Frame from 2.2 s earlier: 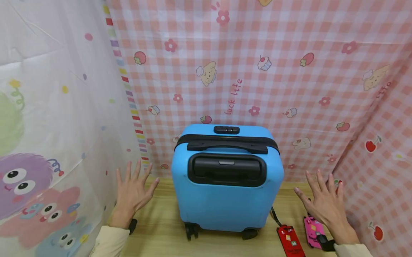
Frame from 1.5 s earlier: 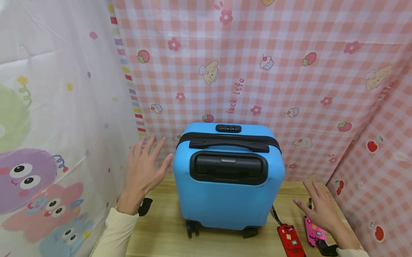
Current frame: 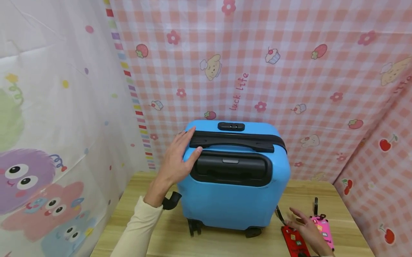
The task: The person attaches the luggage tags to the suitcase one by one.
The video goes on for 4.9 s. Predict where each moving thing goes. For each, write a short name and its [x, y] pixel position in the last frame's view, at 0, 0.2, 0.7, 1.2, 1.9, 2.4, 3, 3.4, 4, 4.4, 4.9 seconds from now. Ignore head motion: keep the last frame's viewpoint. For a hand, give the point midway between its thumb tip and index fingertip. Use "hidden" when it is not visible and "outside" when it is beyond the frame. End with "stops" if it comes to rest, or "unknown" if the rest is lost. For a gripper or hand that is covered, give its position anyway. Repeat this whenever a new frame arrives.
red luggage tag: [295, 243] [295, 243] [295, 243] [295, 243] [295, 242] [293, 241] [294, 242] [294, 239] [297, 228] [303, 213] [307, 200]
right hand: [281, 209] [281, 212] [283, 217] [284, 217] [284, 220] [285, 221] [286, 222] [286, 218] [292, 206] [300, 191] [305, 178]

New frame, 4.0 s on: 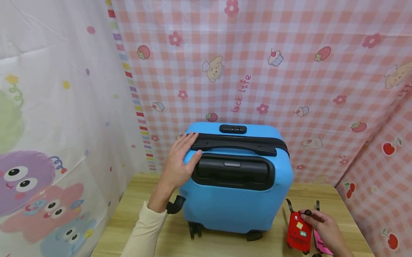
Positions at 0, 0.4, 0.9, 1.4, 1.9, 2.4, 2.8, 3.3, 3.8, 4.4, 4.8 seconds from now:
red luggage tag: [299, 232] [306, 217] [310, 204] [309, 199] [314, 194] [317, 182] [308, 176] [283, 173] [261, 174] [261, 181] [259, 183]
right hand: [294, 209] [302, 195] [307, 182] [309, 177] [314, 172] [316, 158] [306, 152] [281, 150] [257, 150] [254, 155] [251, 156]

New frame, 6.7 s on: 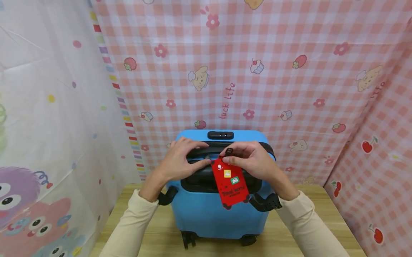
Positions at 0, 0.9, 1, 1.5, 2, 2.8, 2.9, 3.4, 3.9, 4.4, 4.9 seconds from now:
red luggage tag: [230, 182] [230, 183] [229, 183] [229, 184] [228, 184] [228, 184] [227, 184] [224, 183] [215, 181] [211, 180] [203, 180]
left hand: [208, 153] [210, 152] [210, 152] [212, 150] [210, 149] [211, 150] [211, 150] [211, 148] [206, 139] [206, 138] [203, 136]
right hand: [221, 157] [220, 158] [220, 159] [219, 160] [218, 160] [218, 161] [218, 161] [215, 159] [207, 159] [206, 158] [202, 158]

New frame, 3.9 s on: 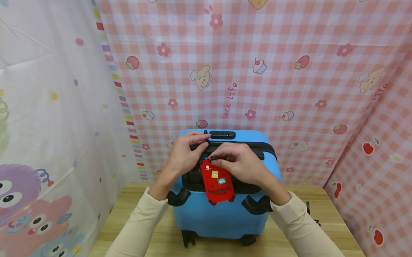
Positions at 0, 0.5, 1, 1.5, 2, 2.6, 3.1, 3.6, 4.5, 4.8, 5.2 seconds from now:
red luggage tag: [217, 181] [213, 179] [205, 180] [210, 182] [211, 181] [203, 177] [204, 177] stops
right hand: [209, 159] [208, 157] [204, 158] [206, 159] [207, 158] [204, 150] [209, 144] stops

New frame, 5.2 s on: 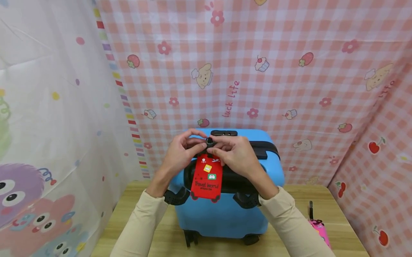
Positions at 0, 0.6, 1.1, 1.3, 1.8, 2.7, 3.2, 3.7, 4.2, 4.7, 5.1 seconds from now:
left hand: [206, 141] [209, 142] [210, 143] [211, 143] [211, 145] [210, 146] [210, 149] stops

